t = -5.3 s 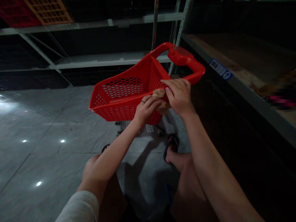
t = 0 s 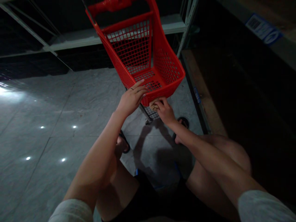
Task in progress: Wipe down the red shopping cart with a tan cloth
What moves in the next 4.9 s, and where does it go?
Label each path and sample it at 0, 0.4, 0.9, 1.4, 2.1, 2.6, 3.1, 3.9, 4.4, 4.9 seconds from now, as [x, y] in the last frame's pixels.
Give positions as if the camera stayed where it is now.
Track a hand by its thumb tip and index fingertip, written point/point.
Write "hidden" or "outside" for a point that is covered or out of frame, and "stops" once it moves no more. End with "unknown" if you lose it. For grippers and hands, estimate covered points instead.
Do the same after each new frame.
red shopping cart: [141, 59] [140, 56] [138, 55] [133, 55] [129, 55] [123, 59] [121, 60] [116, 65] [111, 66] [105, 71]
tan cloth: [154, 105] [154, 110] [155, 101] [162, 90] [172, 78] [171, 79] [153, 94] [160, 86] [157, 97] [158, 99]
left hand: [145, 94]/[149, 93] [144, 94]/[147, 93] [143, 94]/[142, 96] [143, 93]/[143, 95] [141, 93]/[142, 93] [142, 92]/[142, 92] [135, 94]/[132, 93] [129, 82]/[127, 82] [135, 82]/[134, 84] [131, 83]/[134, 80]
right hand: [158, 106]/[152, 104] [154, 112]/[151, 113] [156, 103]/[153, 102] [166, 91]/[160, 88] [174, 82]/[173, 76] [174, 80]/[175, 74] [152, 97]/[150, 93] [160, 95]/[158, 91] [157, 101]/[154, 99] [159, 101]/[157, 98]

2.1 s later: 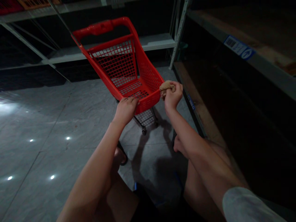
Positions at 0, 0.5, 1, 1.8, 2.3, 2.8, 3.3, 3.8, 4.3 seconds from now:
red shopping cart: [126, 69] [120, 72] [118, 73] [113, 77] [109, 79] [103, 84] [98, 90] [96, 91] [98, 88]
tan cloth: [166, 88] [166, 89] [149, 103] [155, 96] [153, 106] [154, 108] [151, 102] [153, 85] [165, 84]
left hand: [138, 103]/[139, 102] [138, 102]/[139, 101] [132, 104]/[129, 103] [126, 92]/[124, 93] [132, 92]/[130, 94] [128, 94]/[131, 91] [118, 97]/[117, 98] [118, 94]/[119, 96] [121, 96]/[120, 98]
right hand: [168, 91]/[167, 86] [168, 90]/[169, 84] [148, 106]/[146, 102] [155, 104]/[153, 101] [153, 110]/[151, 108] [156, 109]/[153, 106] [148, 109]/[147, 107] [153, 84]/[153, 79] [165, 85]/[166, 79]

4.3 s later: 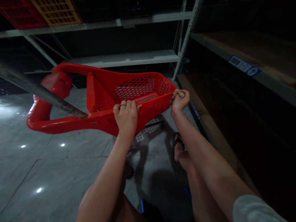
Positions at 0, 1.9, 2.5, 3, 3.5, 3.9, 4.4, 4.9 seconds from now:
red shopping cart: [118, 97] [117, 100] [116, 101] [121, 100] [129, 93] [136, 91] [140, 90] [141, 90]
tan cloth: [177, 95] hidden [138, 96] [125, 98] [138, 90] [141, 105] [149, 97] [158, 100]
left hand: [140, 105]/[137, 107] [133, 112]/[139, 105] [79, 106]/[76, 108] [90, 100]/[88, 102] [112, 94]/[107, 90] [118, 92]/[114, 87] stops

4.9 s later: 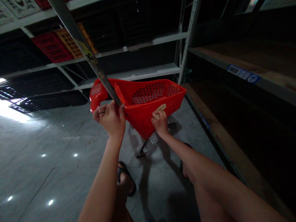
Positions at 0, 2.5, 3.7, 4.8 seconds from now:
red shopping cart: [140, 104] [142, 105] [139, 104] [142, 111]
tan cloth: [159, 110] [181, 107] hidden [129, 44]
left hand: [121, 105]/[118, 102] [116, 110]/[114, 106] [118, 109]/[115, 104] [135, 119]/[139, 106]
right hand: [152, 121]/[151, 117] [176, 107]/[180, 99] unknown

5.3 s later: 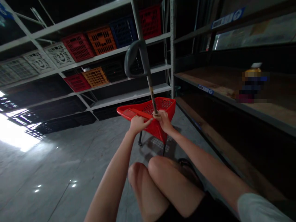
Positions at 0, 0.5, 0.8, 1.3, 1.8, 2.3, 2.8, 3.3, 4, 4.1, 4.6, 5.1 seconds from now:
red shopping cart: [155, 117] [155, 115] [157, 115] [160, 118] [168, 121] [171, 121] [170, 123] [166, 122] stops
tan cloth: [156, 115] [161, 114] [163, 113] [169, 71] [189, 103] [202, 118] [188, 119] [190, 113] [191, 107] [192, 106] [186, 103] [185, 103]
left hand: [151, 118]/[145, 124] [150, 119]/[146, 125] [153, 119]/[148, 125] [164, 119]/[159, 125] [183, 113]/[183, 113] [162, 112]/[159, 116] [160, 113]/[158, 117] [160, 110]/[157, 115] [158, 116]/[153, 122] [158, 116]/[154, 121] [160, 117]/[157, 122] [161, 119]/[157, 125]

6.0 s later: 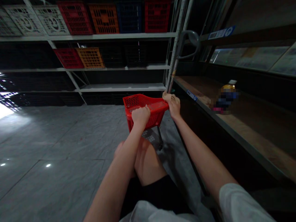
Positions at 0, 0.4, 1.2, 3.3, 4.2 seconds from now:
tan cloth: [168, 97] [162, 103] [165, 101] hidden [160, 107]
left hand: [147, 106]/[144, 112] [143, 110]/[139, 115] [139, 109]/[136, 115] [141, 110]/[138, 116] [146, 109]/[150, 112]
right hand: [167, 102]/[164, 98] [158, 111]/[154, 106] [160, 107]/[156, 104] unknown

